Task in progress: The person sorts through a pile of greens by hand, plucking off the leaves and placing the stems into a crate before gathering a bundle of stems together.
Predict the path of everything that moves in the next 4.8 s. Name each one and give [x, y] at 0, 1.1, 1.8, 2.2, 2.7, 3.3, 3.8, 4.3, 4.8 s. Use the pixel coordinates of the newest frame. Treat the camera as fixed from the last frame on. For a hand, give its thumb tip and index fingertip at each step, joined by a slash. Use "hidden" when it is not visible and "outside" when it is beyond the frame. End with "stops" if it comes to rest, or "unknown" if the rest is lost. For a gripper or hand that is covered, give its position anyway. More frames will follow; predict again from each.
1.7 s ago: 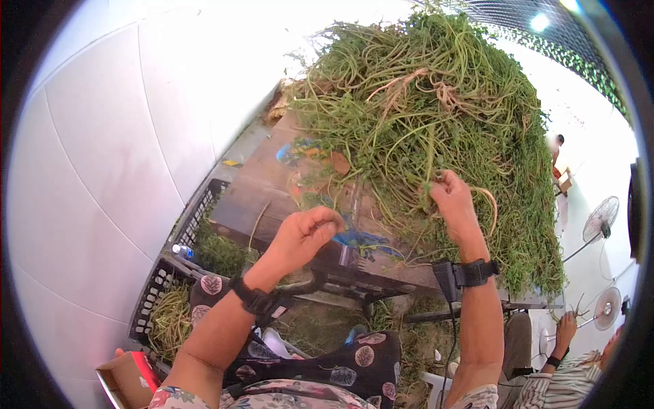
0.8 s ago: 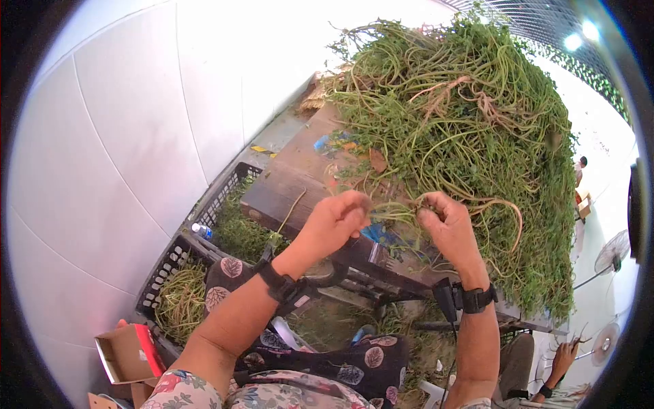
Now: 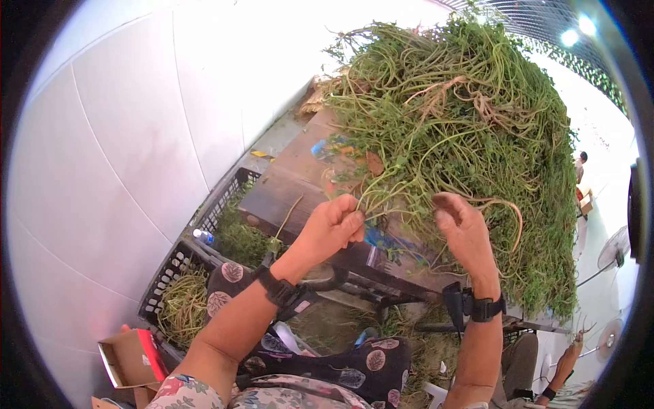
branching green purslane sprig: [388, 199] [389, 223] [389, 309] [374, 314] [387, 329] [382, 330] [381, 322] [384, 322] [380, 329]
handful of plucked leaves: hidden hidden hidden hidden [431, 296] [420, 315] [453, 315] [420, 334] hidden
left hand: [361, 213]/[355, 225] [361, 214]/[364, 219] [379, 290]/[373, 288] [359, 298]/[353, 304] [371, 319]/[364, 321] [368, 315]/[361, 315] [369, 309]/[363, 309] [368, 310]/[364, 312] [366, 324]/[363, 321]
right hand: [441, 218]/[441, 199] [439, 232]/[433, 209] [392, 308]/[400, 302] [452, 296]/[451, 292] [422, 300]/[418, 293] [405, 325]/[410, 317] [459, 301]/[456, 296] [418, 329]/[412, 315] [400, 340]/[399, 328]

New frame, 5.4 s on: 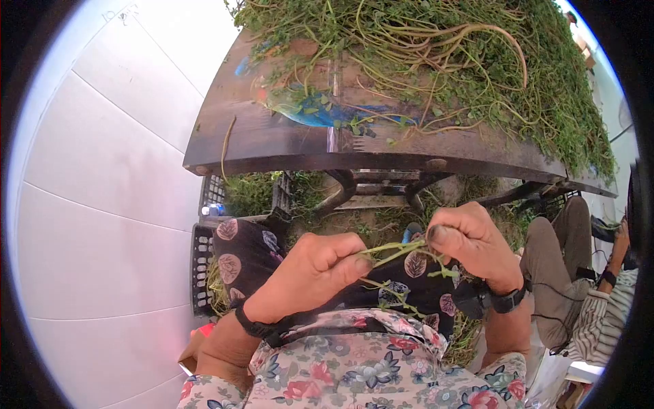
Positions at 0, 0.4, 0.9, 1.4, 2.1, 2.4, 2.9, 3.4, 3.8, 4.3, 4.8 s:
branching green purslane sprig: [390, 256] [392, 243] [392, 244] [367, 240] [370, 245] [366, 232] [360, 238] [345, 223] [354, 235] [362, 248] [370, 265]
handful of plucked leaves: hidden hidden hidden [467, 234] [446, 225] [442, 228] [437, 234] [433, 239] hidden hidden hidden
left hand: [371, 264]/[356, 265] [376, 254]/[361, 255] [380, 255]/[362, 256] [347, 247]/[333, 257] [359, 252]/[344, 260] [354, 241]/[346, 251] [343, 243]/[342, 250] [334, 239]/[336, 247] [338, 245]/[344, 242] [350, 264]/[343, 268] [368, 273]/[362, 284]
right hand: [429, 235]/[439, 244] [431, 216]/[435, 230] [432, 219]/[436, 226] [464, 217]/[451, 214] [446, 213]/[439, 210] [412, 245]/[404, 237] [393, 265]/[391, 264] [433, 220]/[422, 225] [383, 262]/[378, 260] [373, 257]/[374, 253] [406, 226]/[402, 222]

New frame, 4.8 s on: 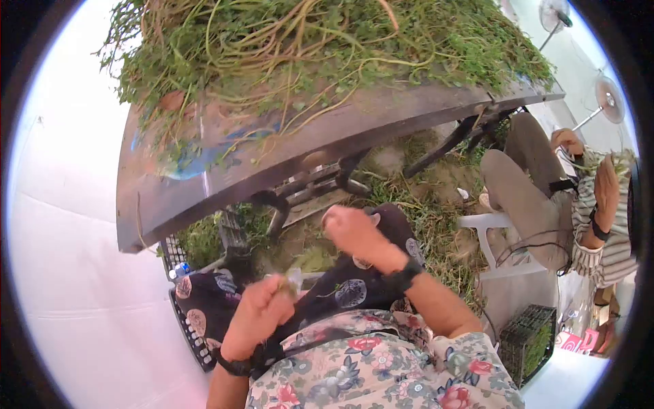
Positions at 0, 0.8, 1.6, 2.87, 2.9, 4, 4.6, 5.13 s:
branching green purslane sprig: [288, 284] [272, 243] [271, 257] [182, 333] [183, 334] hidden hidden hidden
handful of plucked leaves: hidden [345, 247] [355, 218] [329, 240] [329, 240] [338, 235] hidden hidden
left hand: [289, 292]/[289, 304] [284, 259]/[289, 262] [270, 268]/[267, 254] [180, 330]/[184, 331] [182, 332]/[186, 333] [190, 315]/[171, 299] [192, 316]/[170, 299] [192, 312]/[172, 294]
right hand: [329, 225]/[325, 223] [333, 215]/[334, 238] [355, 199]/[347, 202] [326, 224]/[320, 226] [326, 225]/[320, 226] [334, 221]/[329, 225] [239, 211]/[238, 211] [371, 185]/[364, 188]

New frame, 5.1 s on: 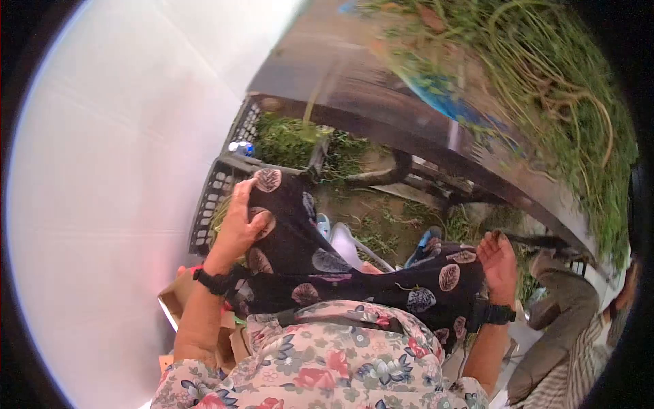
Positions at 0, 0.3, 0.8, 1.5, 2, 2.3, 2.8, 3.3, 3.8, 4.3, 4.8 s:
thin brownish stem: hidden hidden hidden [547, 154] [596, 153] [614, 167] [524, 176] [511, 200] [518, 216] [516, 217] [491, 248]
left hand: [266, 214]/[255, 178] [277, 205]/[274, 171] [450, 151]/[456, 130] [454, 146]/[459, 124] [456, 140]/[462, 122] [454, 135]/[460, 121] [533, 163]/[527, 140] [533, 166]/[519, 166] [516, 180]/[506, 165] [508, 226]/[512, 211] [479, 237]/[489, 223]
right hand: [500, 237]/[493, 233] [519, 251]/[511, 245] [607, 215]/[595, 210] [544, 169]/[546, 152] [605, 146]/[598, 135] [625, 156]/[622, 140] [532, 173]/[521, 163] [540, 204]/[525, 194] [538, 245]/[545, 220] [512, 238]/[508, 224] [577, 210]/[568, 208]

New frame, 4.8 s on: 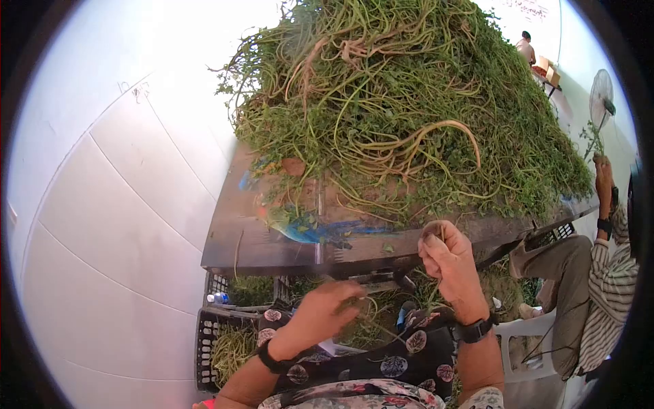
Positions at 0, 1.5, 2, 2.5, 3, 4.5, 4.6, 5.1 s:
thick forked purslane stalk: hidden [340, 219] [364, 192] [384, 251] [364, 283] [341, 267] [338, 270] [344, 276]
broad-leaved green shoot: hidden hidden hidden hidden [398, 241] [344, 226] [341, 225] [357, 252]
left hand: [357, 305]/[360, 293] [338, 253]/[347, 251] [319, 243]/[333, 232] [325, 329]/[355, 328] [351, 279]/[350, 256] [345, 286]/[348, 280] [343, 292]/[346, 286] [343, 297]/[349, 286]
right hand: [429, 239]/[423, 243] [361, 234]/[353, 240] [418, 224]/[418, 229] [423, 264]/[415, 265] [372, 317]/[363, 307] [351, 318]/[351, 311] [358, 316]/[358, 310] [363, 273]/[360, 273]

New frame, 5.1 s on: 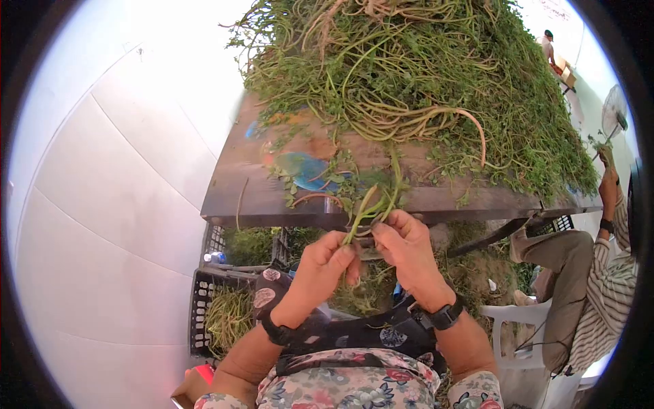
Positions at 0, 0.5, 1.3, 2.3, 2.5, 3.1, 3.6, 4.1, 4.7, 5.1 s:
thick forked purslane stalk: [355, 227] [350, 234] [313, 232] [365, 276] [360, 301] [359, 286] [337, 270] [332, 273] [331, 272] [333, 278]
broad-leaved green shoot: [370, 202] [352, 197] [464, 235] hidden hidden hidden hidden hidden hidden hidden
left hand: [353, 249]/[359, 239] [350, 254]/[350, 250] [302, 240]/[308, 240] [350, 298]/[353, 294] [348, 315]/[353, 311] [348, 295]/[349, 290] [337, 273]/[340, 271] [330, 264]/[334, 260] [334, 276]/[335, 269] [335, 273]/[335, 268]
right hand: [375, 225]/[371, 225] [394, 223]/[386, 225] [495, 229]/[489, 231] [448, 259]/[443, 254] [378, 293]/[368, 278] [364, 305]/[361, 296] [396, 254]/[391, 256] [347, 296]/[345, 287] [350, 298]/[348, 291] [352, 300]/[350, 297]

